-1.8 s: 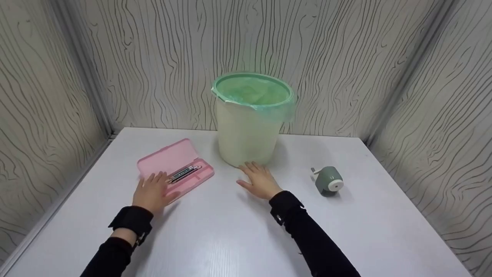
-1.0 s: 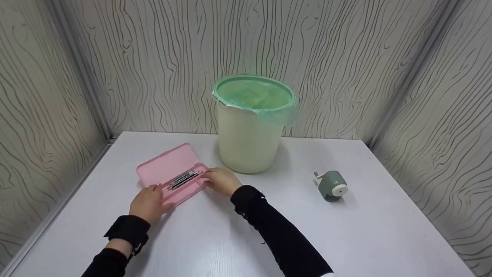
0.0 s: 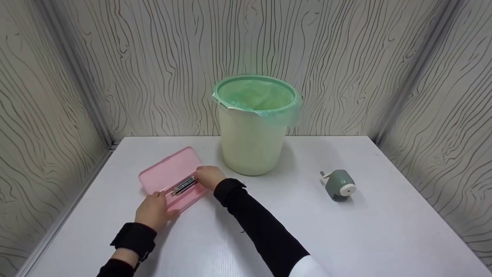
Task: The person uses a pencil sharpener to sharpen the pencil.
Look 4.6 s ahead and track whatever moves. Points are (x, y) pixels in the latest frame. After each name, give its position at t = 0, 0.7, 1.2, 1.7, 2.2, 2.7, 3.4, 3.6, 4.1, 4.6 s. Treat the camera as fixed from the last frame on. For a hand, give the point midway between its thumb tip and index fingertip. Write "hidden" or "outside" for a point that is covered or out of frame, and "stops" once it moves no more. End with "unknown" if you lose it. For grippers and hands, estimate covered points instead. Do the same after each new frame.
red pencil: hidden hidden hidden hidden hidden (211, 183) (245, 183) (249, 186) (257, 182) (255, 188)
left hand: (177, 212) (177, 213) (177, 213) (177, 214) (179, 216) (178, 218) (182, 213) (197, 206) (251, 194) (262, 197)
right hand: (206, 187) (211, 185) (209, 184) (212, 183) (213, 182) (230, 185) (258, 196) (262, 199) (262, 201) (260, 207)

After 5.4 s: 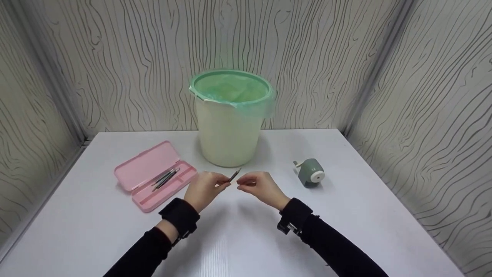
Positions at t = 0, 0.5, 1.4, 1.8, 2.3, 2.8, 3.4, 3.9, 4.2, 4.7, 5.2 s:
red pencil: (232, 178) (232, 186) (232, 188) (232, 190) (236, 191) (233, 195) stops
green hand-crank pencil sharpener: (311, 172) (311, 172) (311, 172) (311, 172) (311, 172) (311, 172) (310, 174) (308, 174) (294, 187) (276, 196) (274, 196)
left hand: (236, 190) (231, 197) (232, 198) (228, 200) (229, 201) (226, 204) stops
right hand: (243, 192) (246, 190) (248, 194) (250, 196) (254, 198) (292, 180) (314, 175) (315, 179) (299, 187) (277, 194) (273, 191)

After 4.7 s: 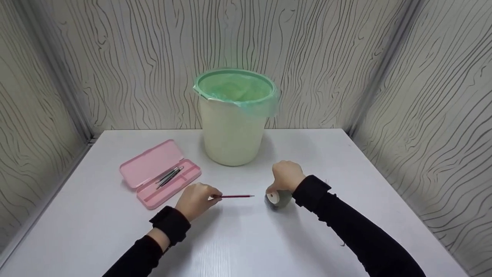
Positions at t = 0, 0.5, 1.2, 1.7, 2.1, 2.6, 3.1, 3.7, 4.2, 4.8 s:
green hand-crank pencil sharpener: (278, 195) (277, 195) (276, 193) (271, 199) (265, 200) stops
left hand: (227, 205) (228, 205) (229, 205) (230, 205) (230, 206) (232, 206) (234, 206) (237, 205) (240, 205) (242, 205)
right hand: (280, 194) (276, 190) (281, 197) (276, 205) (270, 207) (276, 207) stops

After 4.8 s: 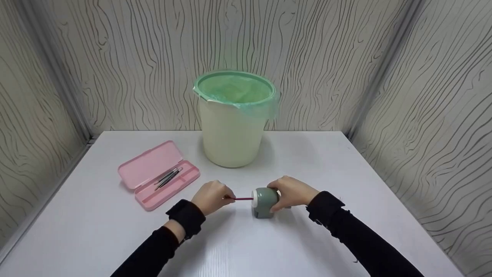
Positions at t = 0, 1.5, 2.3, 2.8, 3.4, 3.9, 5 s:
left hand: (241, 207) (245, 206) (272, 203) (272, 204) (265, 204) stops
right hand: (275, 210) (275, 210) (275, 210) (275, 209) (284, 198) (282, 196) (281, 194)

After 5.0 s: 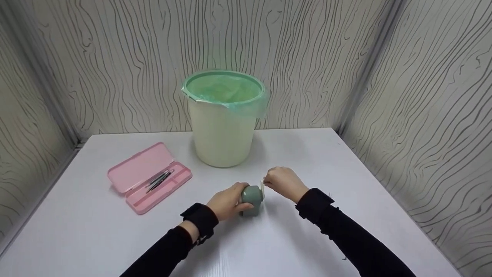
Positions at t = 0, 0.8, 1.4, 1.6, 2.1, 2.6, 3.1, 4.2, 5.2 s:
right hand: (273, 192) (272, 207) (272, 216) (274, 217) (275, 218) (277, 213) (276, 201) (273, 190) (272, 198)

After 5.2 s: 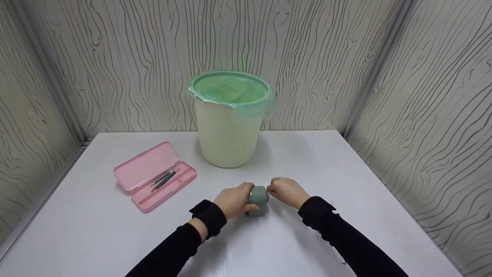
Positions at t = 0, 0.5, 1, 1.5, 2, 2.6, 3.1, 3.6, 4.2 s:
right hand: (277, 200) (276, 209) (277, 214) (279, 217) (281, 214) (281, 201) (281, 197) (278, 192) (276, 192)

